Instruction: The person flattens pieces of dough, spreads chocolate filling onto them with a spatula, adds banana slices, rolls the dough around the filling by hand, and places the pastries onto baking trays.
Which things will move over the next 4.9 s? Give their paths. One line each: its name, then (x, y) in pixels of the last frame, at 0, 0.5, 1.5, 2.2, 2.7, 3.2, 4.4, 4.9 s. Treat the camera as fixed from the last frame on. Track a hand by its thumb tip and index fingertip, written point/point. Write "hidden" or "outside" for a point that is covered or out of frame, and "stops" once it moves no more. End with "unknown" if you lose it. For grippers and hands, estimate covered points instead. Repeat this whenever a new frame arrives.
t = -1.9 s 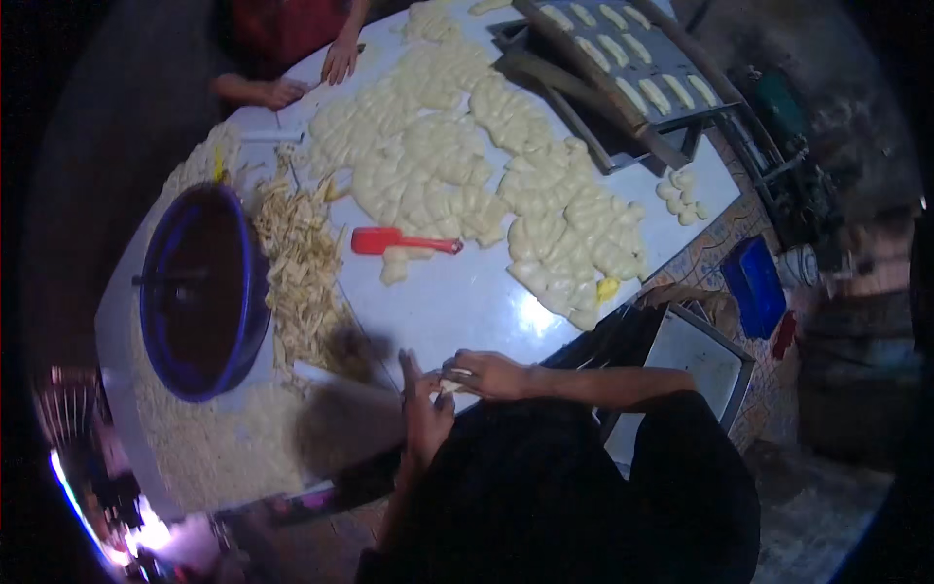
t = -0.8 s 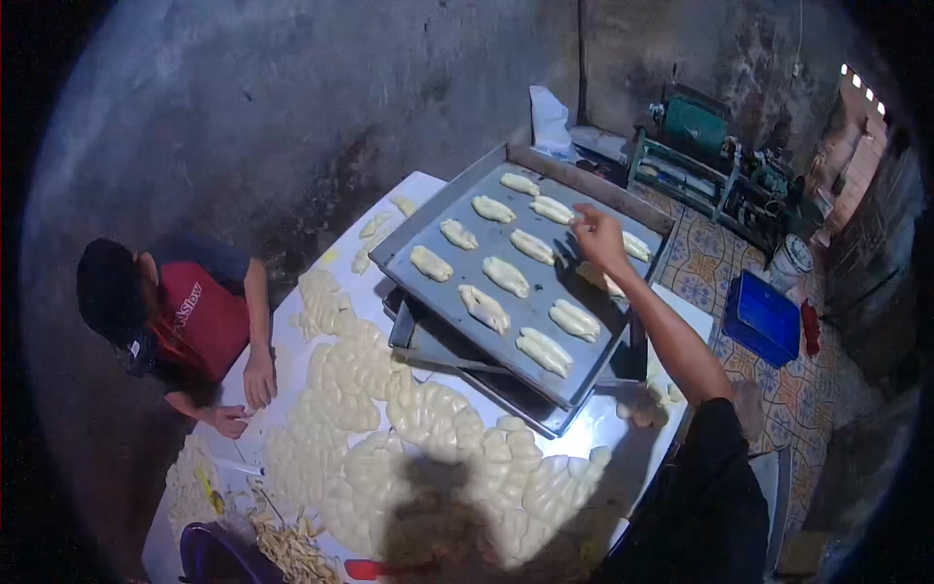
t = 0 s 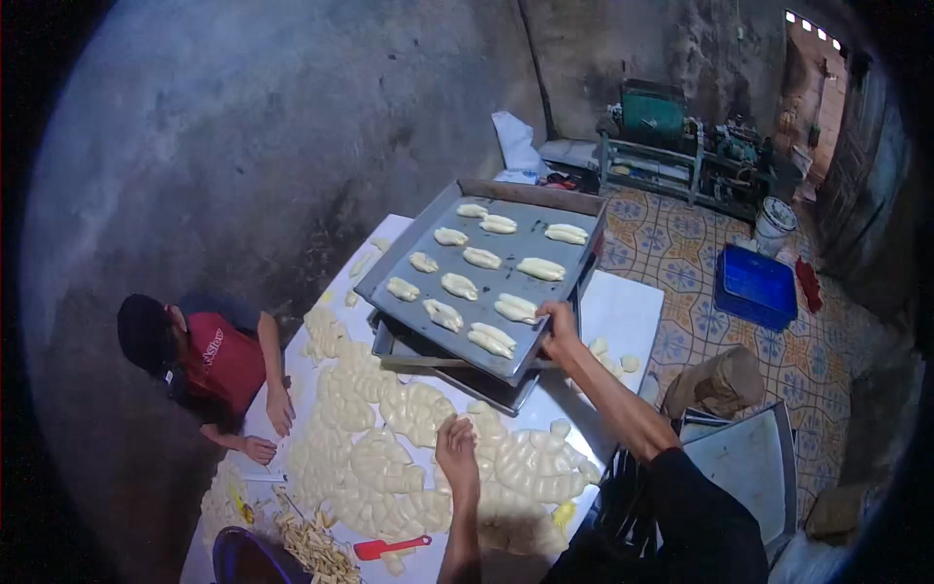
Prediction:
metal baking tray of pastries: (485, 273) (638, 296) (777, 381) (586, 311) (520, 340) (524, 389) stops
stacked pair of metal baking trays: (445, 358) (461, 296) (467, 289) (369, 231) (362, 262) (448, 255) (476, 297) (476, 297)
double-roll raw pastry: (541, 269) (722, 326) (809, 449) (630, 318) hidden hidden hidden hidden
left hand: (470, 427)/(454, 412) (459, 369)/(455, 370) (455, 372)/(451, 372) (271, 354)/(276, 329) (310, 388)/(307, 361) (389, 369)/(388, 349) outside outside
right hand: (548, 302)/(546, 294) (725, 404)/(724, 403) (795, 486)/(792, 485) (622, 364)/(624, 348) (540, 339)/(544, 331) (585, 377)/(583, 364) (583, 502)/(569, 481) (560, 566)/(548, 552)

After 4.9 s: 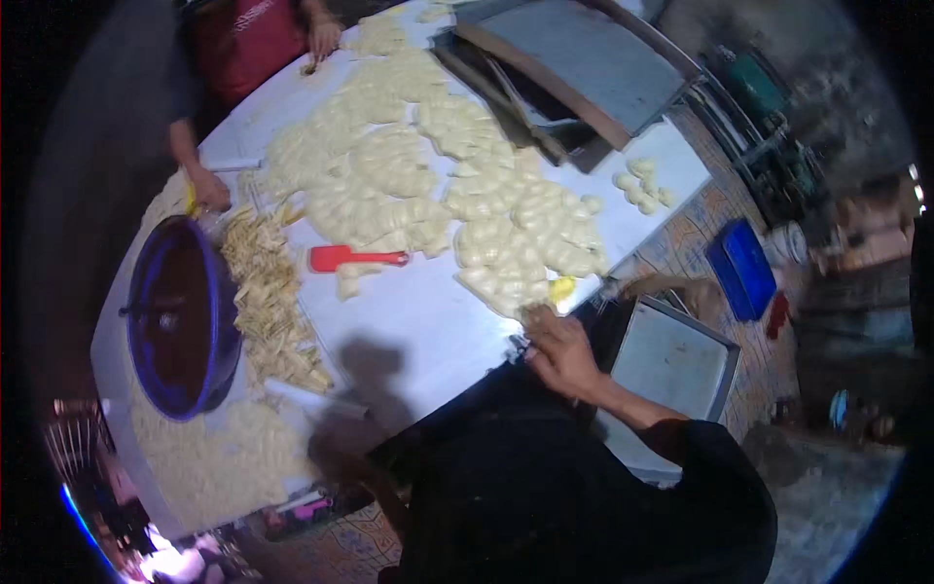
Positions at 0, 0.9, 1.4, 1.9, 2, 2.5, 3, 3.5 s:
white rolling pin: (299, 396) (299, 396) (299, 396) (299, 396) (299, 396) (299, 396) (299, 396) (335, 398)
piece of pastry dough: hidden hidden (615, 193) (399, 337) (394, 350) (398, 356) (410, 340) (405, 341)
left hand: (326, 423)/(319, 423) (372, 381)/(376, 375) (400, 348)/(408, 341) (396, 337)/(387, 324) (391, 347)/(380, 335) (403, 348)/(386, 339) (460, 369)/(414, 335) (376, 411)/(347, 394)
right hand: (523, 351)/(517, 329) (483, 309)/(476, 299) (609, 201)/(613, 193) (414, 340)/(394, 318) (406, 340)/(393, 328) (418, 337)/(408, 324) (447, 355)/(425, 332) (448, 348)/(421, 324)

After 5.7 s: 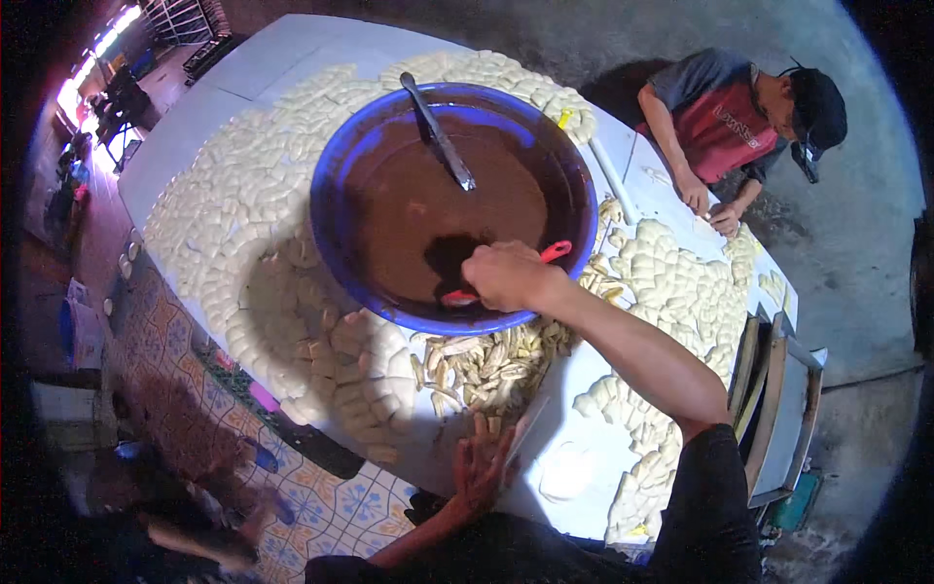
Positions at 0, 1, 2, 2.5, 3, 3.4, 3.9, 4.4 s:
red spatula: (504, 274) (568, 492) (627, 408) stops
banana slice: hidden hidden hidden (498, 394) (558, 456) (550, 473) hidden hidden
left hand: (512, 455)/(503, 425) (492, 447)/(489, 417) (493, 462)/(485, 440) (475, 451)/(468, 424) (551, 456)/(556, 447) (547, 467)/(548, 461) (547, 473)/(550, 472) (545, 476)/(567, 458)
right hand: (486, 287)/(483, 284) (557, 497)/(574, 474) (478, 412)/(483, 402) (497, 400)/(494, 385) (564, 462)/(566, 447) (554, 474)/(554, 465) (563, 478)/(569, 470) (563, 477)/(569, 462)

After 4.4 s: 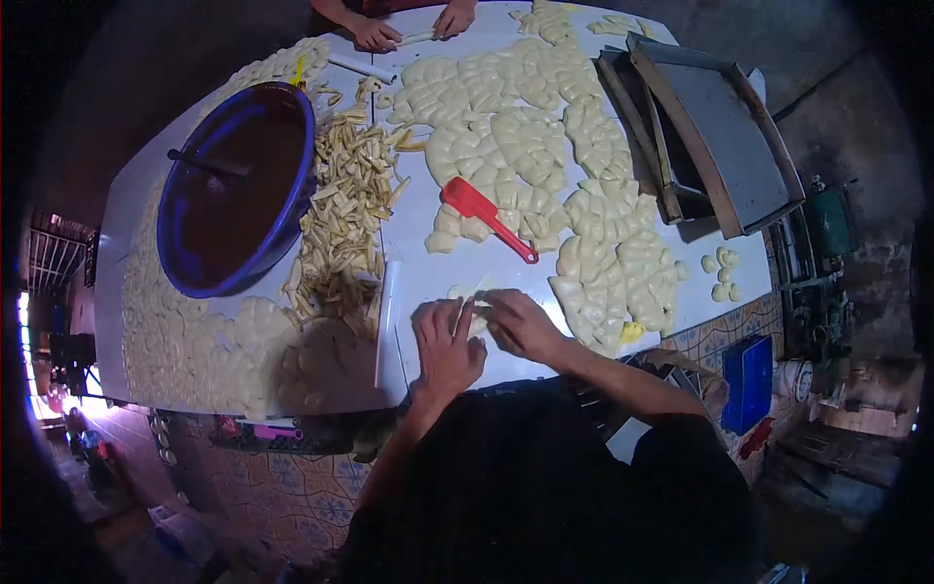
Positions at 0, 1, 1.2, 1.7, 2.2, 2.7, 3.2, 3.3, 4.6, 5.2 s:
white rolling pin: (388, 324) (388, 324) (388, 324) (388, 324) (388, 324) (388, 324) (388, 324) (388, 324) (452, 338) (475, 318)
piece of pastry dough: (476, 310) (464, 285) (465, 282) (481, 373) (463, 367) (488, 370) stops
piece of pastry dough: hidden hidden hidden hidden hidden (689, 288) (475, 320) (476, 323) (473, 310) (479, 300)
left hand: (472, 333)/(471, 302) (460, 302)/(443, 268) (455, 295)/(438, 256) (460, 385)/(460, 348) (456, 364)/(455, 351) (485, 323)/(491, 316) (472, 319)/(466, 307) (468, 319)/(464, 310) (433, 361)/(426, 333) (459, 302)/(433, 271)
right hand: (495, 324)/(483, 305) (480, 299)/(483, 264) (489, 288)/(486, 259) (514, 355)/(493, 326) (492, 352)/(485, 349) (681, 286)/(682, 283) (484, 318)/(474, 297) (481, 310)/(474, 300) (516, 330)/(510, 296) (500, 299)/(488, 277)

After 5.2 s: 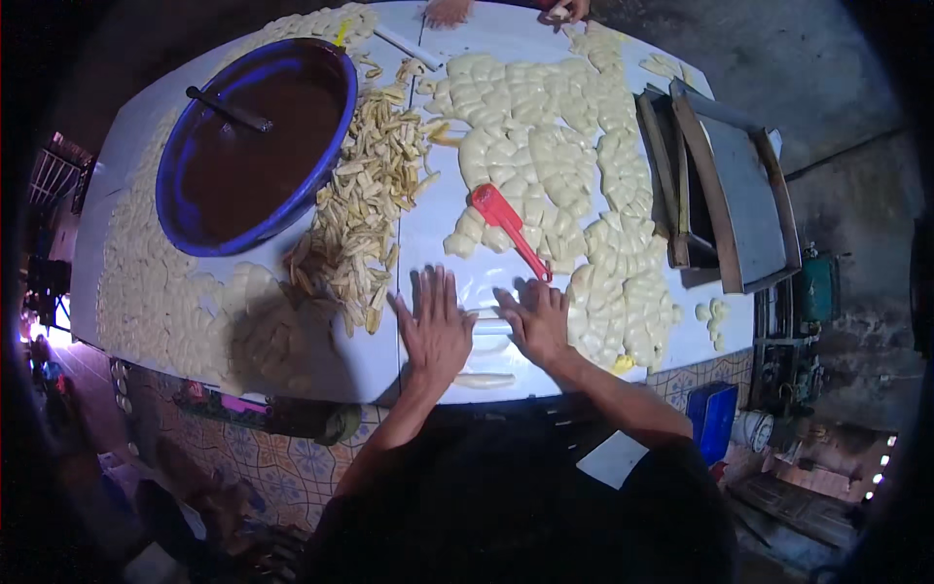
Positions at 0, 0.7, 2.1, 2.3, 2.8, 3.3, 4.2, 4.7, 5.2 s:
red spatula: (506, 226) (494, 221) (335, 181) (487, 266) (512, 335) (506, 236) stops
white rolling pin: (482, 327) (449, 279) (400, 295) stops
banana slice: hidden hidden hidden hidden hidden hidden (440, 274) (481, 305) (478, 323)
left hand: (465, 307)/(445, 272) (472, 285)/(487, 249) (346, 368)/(341, 362) (341, 375)/(340, 367) (352, 360)/(350, 355) (358, 359)/(359, 352) (403, 332)/(405, 321) (467, 304)/(471, 297) (466, 338)/(471, 329)
right hand: (505, 311)/(497, 288) (496, 217)/(504, 202) (345, 186)/(340, 197) (491, 283)/(459, 285) (522, 359)/(512, 332) (460, 266)/(454, 253) (440, 285)/(432, 268) (484, 313)/(484, 300) (497, 343)/(491, 332)

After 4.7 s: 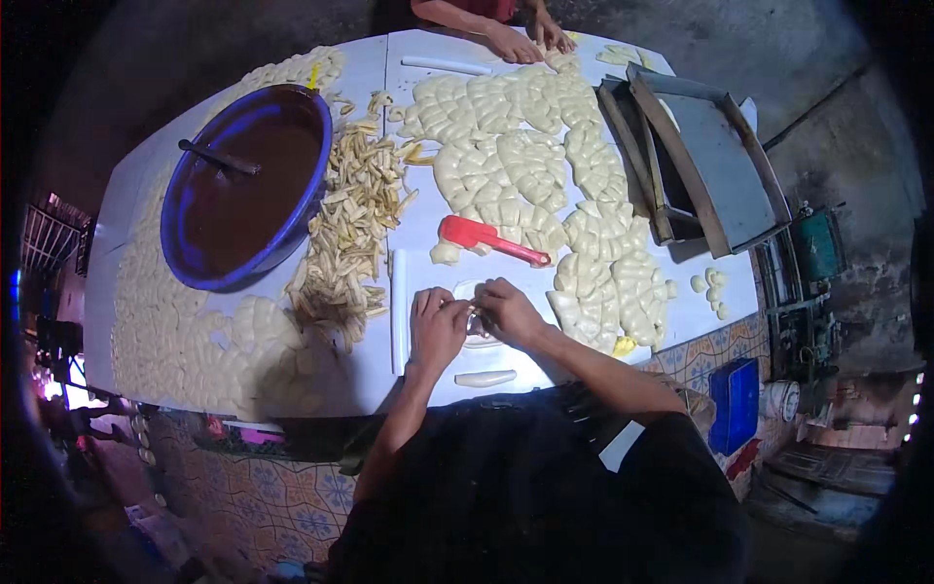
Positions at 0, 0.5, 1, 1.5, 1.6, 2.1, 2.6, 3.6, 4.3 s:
piece of pastry dough: (485, 378) (485, 378) (485, 378) (485, 378) (485, 378) (485, 378) (485, 378) (629, 284) (711, 212)
piece of pastry dough: (477, 315) (476, 317) (476, 314) (473, 305) (467, 297) (466, 282) (483, 350) (635, 279) (715, 211)
left hand: (462, 310)/(466, 302) (466, 342)/(469, 332) (468, 332)/(470, 310) (465, 311)/(435, 279) (450, 277)/(417, 252) (461, 294)/(444, 260) (464, 355)/(466, 313) (441, 326)/(446, 323) (419, 338)/(419, 322)
right hand: (480, 316)/(478, 304) (497, 344)/(489, 333) (499, 325)/(489, 307) (476, 314)/(491, 276) (475, 278)/(493, 244) (481, 294)/(485, 261) (511, 350)/(488, 329) (646, 260)/(624, 255) (624, 362)/(649, 333)

